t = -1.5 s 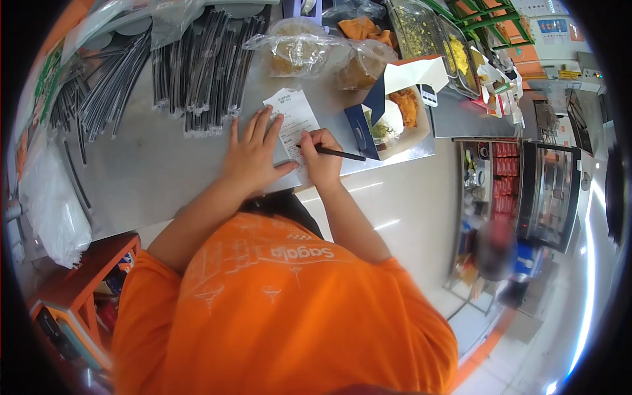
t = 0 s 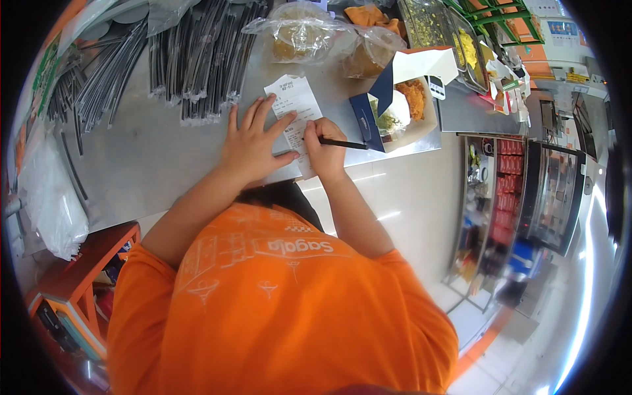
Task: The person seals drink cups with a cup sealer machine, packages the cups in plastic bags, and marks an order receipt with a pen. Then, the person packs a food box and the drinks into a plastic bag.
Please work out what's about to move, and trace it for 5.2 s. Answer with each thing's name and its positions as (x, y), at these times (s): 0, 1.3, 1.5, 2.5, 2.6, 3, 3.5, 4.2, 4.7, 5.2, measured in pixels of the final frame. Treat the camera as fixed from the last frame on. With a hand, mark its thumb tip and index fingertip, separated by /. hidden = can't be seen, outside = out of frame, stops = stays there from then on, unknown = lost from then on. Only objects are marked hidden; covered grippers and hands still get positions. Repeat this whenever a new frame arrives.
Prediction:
black pen: (338, 143) (333, 146) (340, 147) (298, 109) stops
orange Mang Katsu food box: (399, 110) (399, 110) (399, 110) (399, 110) (399, 110) (403, 104) (405, 109) (404, 128) (406, 120) (202, 190)
right hand: (308, 124)/(316, 136) (302, 131)/(309, 143) (306, 131)/(314, 144) (335, 114)/(337, 97) (434, 107)/(435, 99) (456, 72)/(455, 54) (447, 100)/(442, 87) (433, 147)/(440, 128) (436, 150)/(431, 129) (360, 83)/(345, 29)

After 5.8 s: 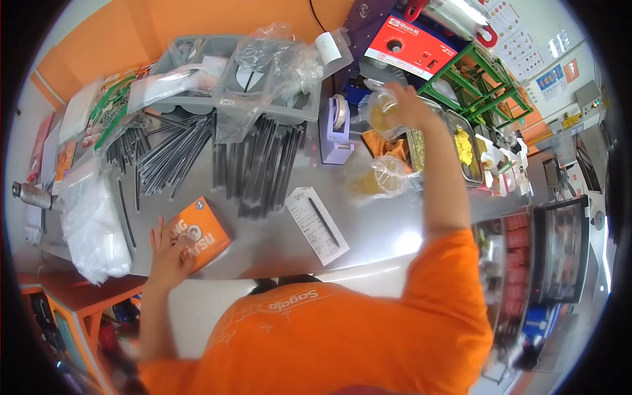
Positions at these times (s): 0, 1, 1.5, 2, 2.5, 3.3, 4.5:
orange Mang Katsu food box: (196, 235) (187, 221) (186, 223) (176, 224) (166, 222) stops
bagged drink cup: (384, 111) (377, 123) stops
left hand: (186, 257)/(187, 243) (194, 254)/(177, 229) (197, 249)/(174, 228) (187, 252)/(166, 225) (378, 237)/(377, 229) (213, 269)/(187, 278) (75, 192)/(75, 197)
right hand: (390, 124)/(387, 88) (344, 159)/(342, 166) (204, 238)/(214, 238) (284, 255)/(292, 252) (493, 229)/(488, 231) (421, 243)/(417, 236) (165, 252)/(155, 232)

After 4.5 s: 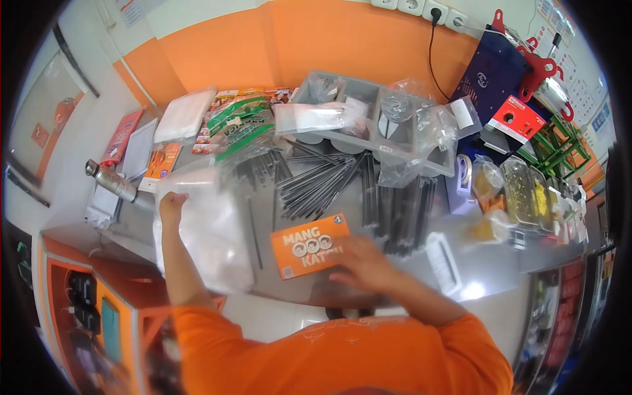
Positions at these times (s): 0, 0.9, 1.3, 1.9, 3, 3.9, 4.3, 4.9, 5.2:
clear plastic carrier bag: (205, 222) (191, 226) (187, 188) (350, 368) (389, 366) (392, 374) (396, 367) (385, 393) (387, 394)
left hand: (186, 197)/(183, 202) (198, 229)/(194, 216) (128, 218)/(118, 188) (318, 357)/(322, 350) (384, 375)/(384, 370) (371, 374)/(371, 368) (364, 369)/(363, 365) (334, 378)/(341, 368) (354, 385)/(352, 367)
right hand: (334, 280)/(328, 260) (165, 192)/(148, 181) (227, 131)/(213, 124) (378, 364)/(374, 355) (386, 381)/(393, 380) (415, 368)/(412, 367) (429, 356)/(427, 348) outside (408, 393)/(397, 382)

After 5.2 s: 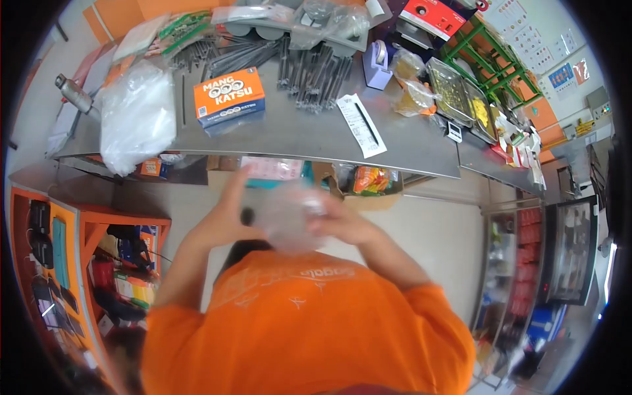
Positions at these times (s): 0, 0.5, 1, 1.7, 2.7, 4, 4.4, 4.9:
black pen: (366, 123) (366, 123) (366, 123) (366, 123) (366, 123) (377, 97) (376, 109) (376, 109)
white order receipt: (361, 125) (361, 125) (361, 125) (361, 125) (361, 125) (338, 131) (324, 132) (325, 117)
clear plastic carrier bag: (289, 215) (212, 160) (138, 110) (218, 93) (218, 92) (224, 95) stops
left hand: (251, 207)/(248, 182) (157, 154)/(163, 144) (104, 116)/(109, 101) (192, 71)/(208, 78) (196, 126)/(193, 114) (337, 133)/(336, 121) (331, 133)/(320, 108) (329, 111)/(320, 87)
right hand: (317, 215)/(301, 200) (262, 138)/(262, 141) (233, 101)/(210, 73) (219, 118)/(207, 78) (245, 103)/(250, 82) (381, 94)/(387, 87) (379, 64)/(378, 72) (380, 82)/(378, 88)

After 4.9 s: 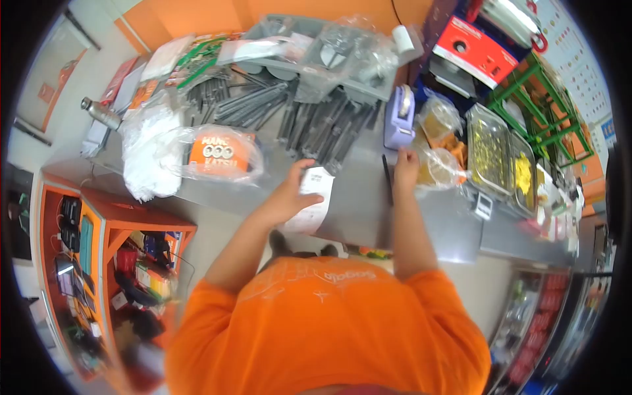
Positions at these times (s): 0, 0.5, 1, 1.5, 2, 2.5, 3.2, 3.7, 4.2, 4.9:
white order receipt: (311, 199) (218, 186) (209, 163) (219, 163) (209, 161) (206, 160) (197, 162) (209, 151) (180, 130) (168, 151)
orange Mang Katsu food box: (219, 156) (219, 156) (219, 156) (219, 156) (219, 156) (219, 156) (214, 162) (223, 151) (185, 133) (167, 150)
clear plastic carrier bag: (217, 156) (217, 156) (217, 156) (228, 151) (227, 144) (209, 168) (190, 168) (167, 136) (160, 126) (149, 139)
left hand: (312, 198)/(307, 164) (221, 162)/(210, 144) (212, 151)/(208, 134) (217, 152)/(217, 137) (207, 154)/(204, 135) (192, 222)/(192, 216) (141, 145)/(143, 131) (115, 110)/(120, 86) (119, 140)/(119, 113) (133, 158)/(132, 128)
right hand: (397, 146)/(394, 152) (198, 158)/(200, 162) (212, 138)/(219, 136) (232, 133)/(247, 124) (231, 135)/(236, 131) (196, 191)/(205, 193) (194, 168)/(189, 142) (197, 162)/(197, 139) (252, 78)/(252, 66) (171, 167)/(169, 165)

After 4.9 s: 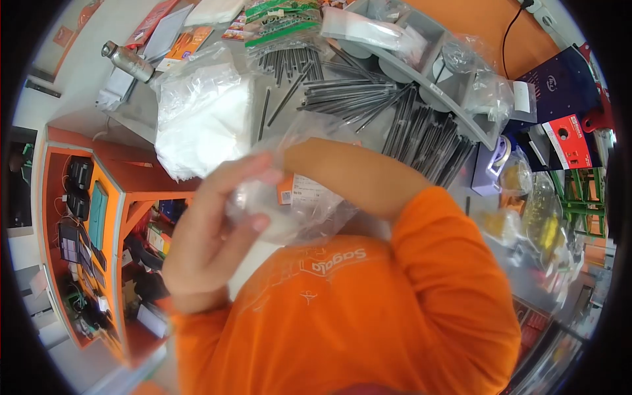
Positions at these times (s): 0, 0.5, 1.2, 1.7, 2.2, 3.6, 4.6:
white order receipt: (309, 196) (316, 170) (338, 196) (351, 195) (387, 195) (360, 166) (325, 172)
orange Mang Katsu food box: (306, 193) (325, 177) (349, 205) (364, 201) (392, 199) (375, 168) (324, 174)
bagged drink cup: (502, 226) (502, 226) (502, 226) (502, 226) (502, 226) (281, 158) (282, 157)
clear plastic carrier bag: (296, 188) (277, 172) (334, 175) (345, 181) (377, 188) (343, 163) (316, 169)
left hand: (257, 219)/(251, 154) (215, 171)/(210, 120) (206, 103)/(211, 60) (224, 96)/(217, 61) (284, 138)/(272, 73) (200, 148)/(182, 78) (216, 158)/(190, 99)
right hand: (252, 170)/(246, 165) (265, 189)/(260, 177) (419, 207)/(421, 203) (406, 199)/(402, 189) (525, 242)/(552, 205) (420, 168)/(423, 161) (511, 78)/(504, 75)

